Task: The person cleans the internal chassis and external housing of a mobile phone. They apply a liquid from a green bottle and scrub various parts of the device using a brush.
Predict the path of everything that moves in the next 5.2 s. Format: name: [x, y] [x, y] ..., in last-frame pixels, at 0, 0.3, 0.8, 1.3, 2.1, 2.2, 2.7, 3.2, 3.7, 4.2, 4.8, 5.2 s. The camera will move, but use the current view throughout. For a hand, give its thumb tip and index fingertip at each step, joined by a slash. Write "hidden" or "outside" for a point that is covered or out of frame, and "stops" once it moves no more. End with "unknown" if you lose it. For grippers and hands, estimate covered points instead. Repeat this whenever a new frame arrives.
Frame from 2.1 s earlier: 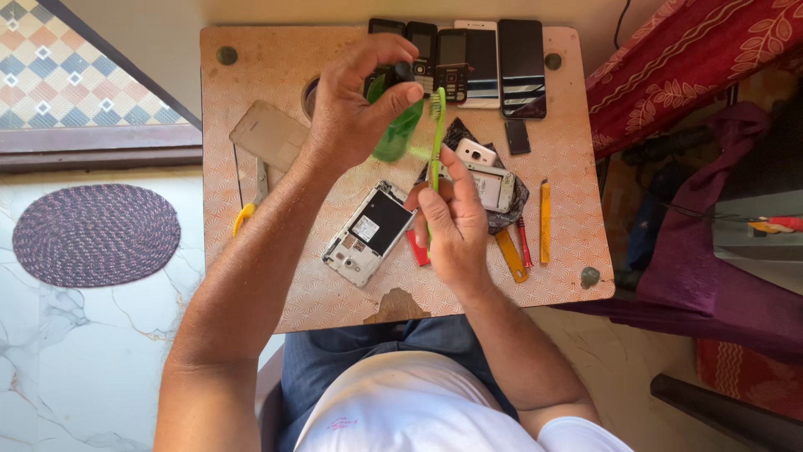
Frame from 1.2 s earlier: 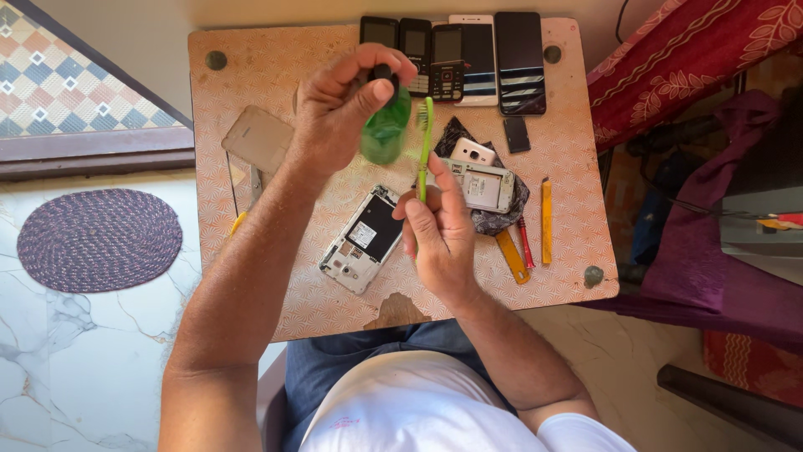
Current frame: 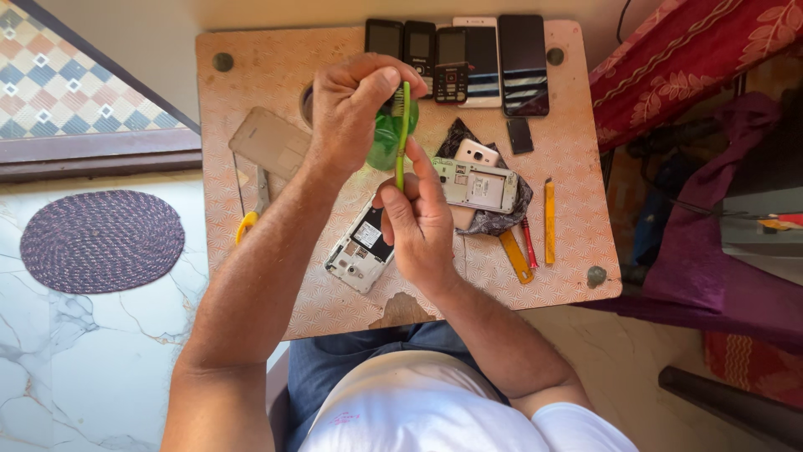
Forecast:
green toothbrush: [401, 153] [402, 152] [459, 200] [445, 222] [415, 238] [417, 235] [407, 238] [418, 235] [410, 239] [389, 244] [422, 243] [414, 244]
opened smartphone with black battery bay: [363, 249] [363, 249] [363, 249] [383, 222] [327, 205] [320, 205] [302, 208] [305, 208] [305, 209] stops
left hand: [392, 73]/[413, 78] [393, 68]/[417, 75] [390, 226]/[351, 180] [395, 219]/[366, 198] [341, 187]/[385, 189] [338, 187]/[386, 191] [318, 185]/[380, 181] [318, 185]/[382, 185] [315, 185]/[382, 187] [321, 185]/[387, 189] [317, 189]/[390, 187] [319, 184]/[392, 183]
right hand: [390, 191]/[409, 140] [388, 179]/[408, 131] [458, 232]/[458, 201] [446, 247]/[447, 216] [436, 244]/[418, 232] [436, 241]/[416, 230] [429, 246]/[406, 234] [438, 242]/[418, 231] [433, 244]/[411, 233] [417, 251]/[389, 240] [445, 247]/[421, 238] [435, 249]/[414, 237]

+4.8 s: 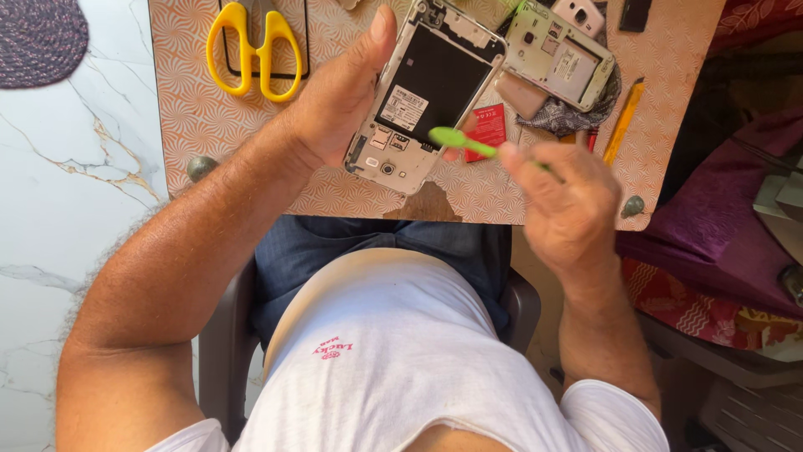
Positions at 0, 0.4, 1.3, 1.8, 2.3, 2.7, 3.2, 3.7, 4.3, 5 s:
green toothbrush: [492, 152] [482, 151] [525, 87] [570, 138] [548, 161] [533, 157] [546, 174] [531, 171] [526, 172] [540, 163]
opened smartphone with black battery bay: [424, 98] [425, 95] [435, 117] [449, 109] [448, 127] [452, 128] [443, 143] [452, 143] stops
left hand: [373, 16]/[473, 49] [379, 8]/[477, 42] [427, 105]/[469, 104] [453, 193]/[487, 63] [445, 171]/[487, 65] [451, 190]/[492, 68] [457, 177]/[498, 84] [458, 162]/[512, 77] [453, 157]/[511, 76] [458, 157]/[514, 82]
right hand: [517, 164]/[501, 149] [504, 164]/[492, 145] [536, 107]/[536, 87] [566, 158]/[589, 130] [554, 178]/[566, 161] [538, 173]/[547, 153] [554, 188]/[564, 171] [550, 186]/[544, 169] [542, 186]/[540, 175] [562, 178]/[556, 167]

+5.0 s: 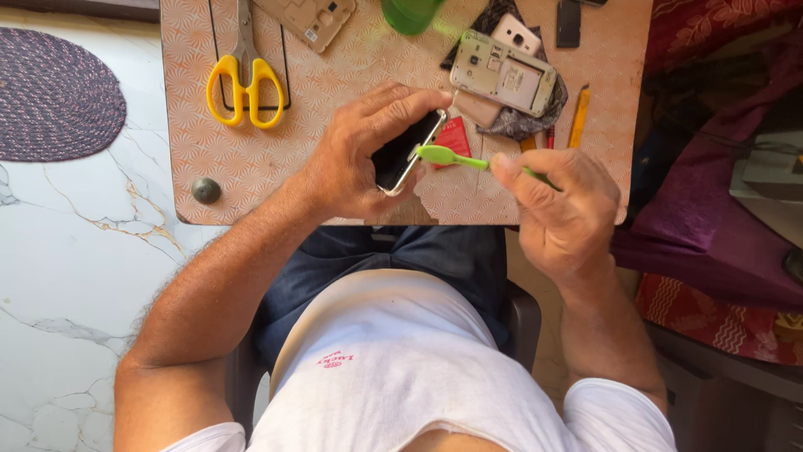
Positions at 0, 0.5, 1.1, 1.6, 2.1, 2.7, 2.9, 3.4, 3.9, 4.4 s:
opened smartphone with black battery bay: [406, 153] [402, 138] [411, 146] [417, 145] [412, 140] [414, 143] [414, 144] [411, 147] [414, 149] [420, 162]
left hand: [417, 170]/[443, 99] [419, 150]/[427, 121] [418, 165]/[456, 91] [422, 158]/[464, 88] [415, 152]/[451, 86] [415, 155]/[450, 90] [416, 157]/[451, 89] [417, 161]/[451, 95] [419, 164]/[452, 97] [421, 181]/[463, 110]
right hand: [510, 177]/[494, 165] [494, 182]/[495, 166] [498, 192]/[494, 178] [506, 167]/[488, 151] [513, 164]/[488, 149] [499, 170]/[479, 154] [503, 172]/[484, 156] [493, 170]/[482, 156] [492, 177]/[480, 163] [512, 173]/[495, 172]

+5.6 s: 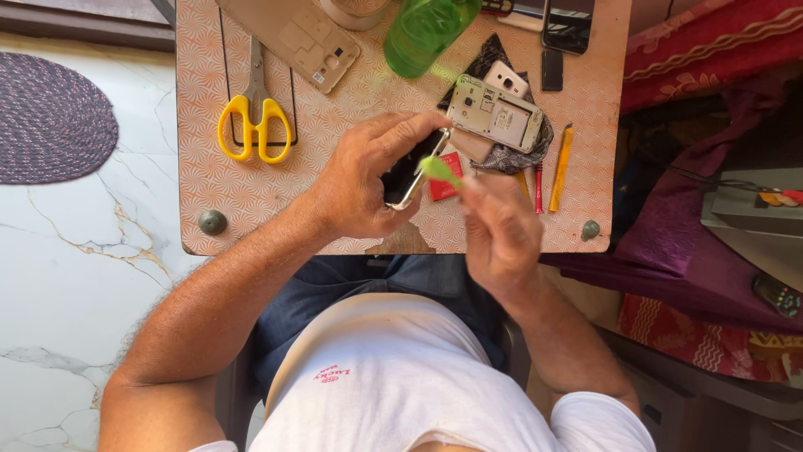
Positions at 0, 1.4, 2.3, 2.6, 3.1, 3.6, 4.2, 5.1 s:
left hand: [416, 184]/[444, 112] [417, 187]/[446, 116] [419, 186]/[446, 117] [419, 186]/[447, 119] [422, 184]/[446, 118] [419, 184]/[450, 126] stops
right hand: [457, 199]/[465, 178] [472, 196]/[475, 181] [472, 204]/[477, 192] [475, 197]/[479, 186] [478, 196]/[482, 183] [466, 198]/[468, 184] [474, 206]/[474, 195] [474, 200]/[475, 187]

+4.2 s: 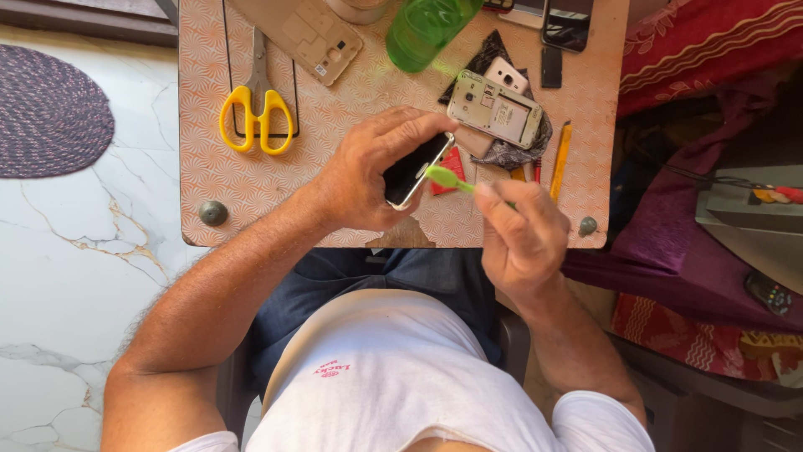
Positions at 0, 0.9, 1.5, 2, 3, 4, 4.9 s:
green toothbrush: [474, 190] [472, 185] [450, 186] [409, 161] [464, 169] [448, 159] [466, 152]
opened smartphone with black battery bay: [415, 169] [414, 173] [362, 122] [382, 160] [398, 161] [406, 150] [423, 141]
left hand: [419, 181]/[456, 119] [419, 181]/[453, 122] [387, 167]/[388, 62] [294, 98]/[418, 77] [418, 193]/[435, 107] [427, 179]/[447, 102] [431, 159]/[467, 96]
right hand: [478, 201]/[480, 189] [479, 195]/[481, 181] [452, 202]/[459, 174] [413, 176]/[398, 154] [468, 183]/[466, 163] [450, 178]/[449, 156] [472, 166]/[469, 149]

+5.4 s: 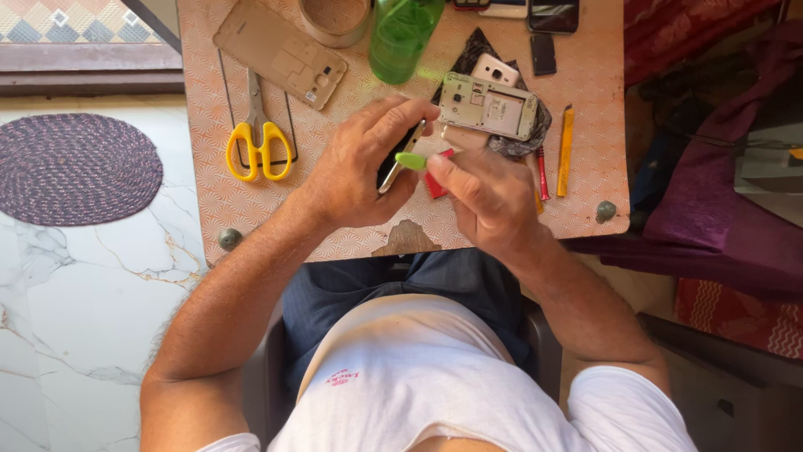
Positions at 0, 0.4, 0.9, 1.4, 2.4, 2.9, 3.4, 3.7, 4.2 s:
green toothbrush: [433, 166] [435, 166] [438, 164] [439, 163] [444, 155] [435, 161] [435, 161] [435, 159] [422, 181]
right hand: [440, 178]/[432, 160] [443, 176]/[435, 162] [444, 173]/[439, 159] [438, 178]/[440, 156] [441, 165]/[443, 149] [432, 174]/[435, 156] [436, 171]/[438, 156] [433, 171]/[436, 152] [430, 186]/[424, 177]

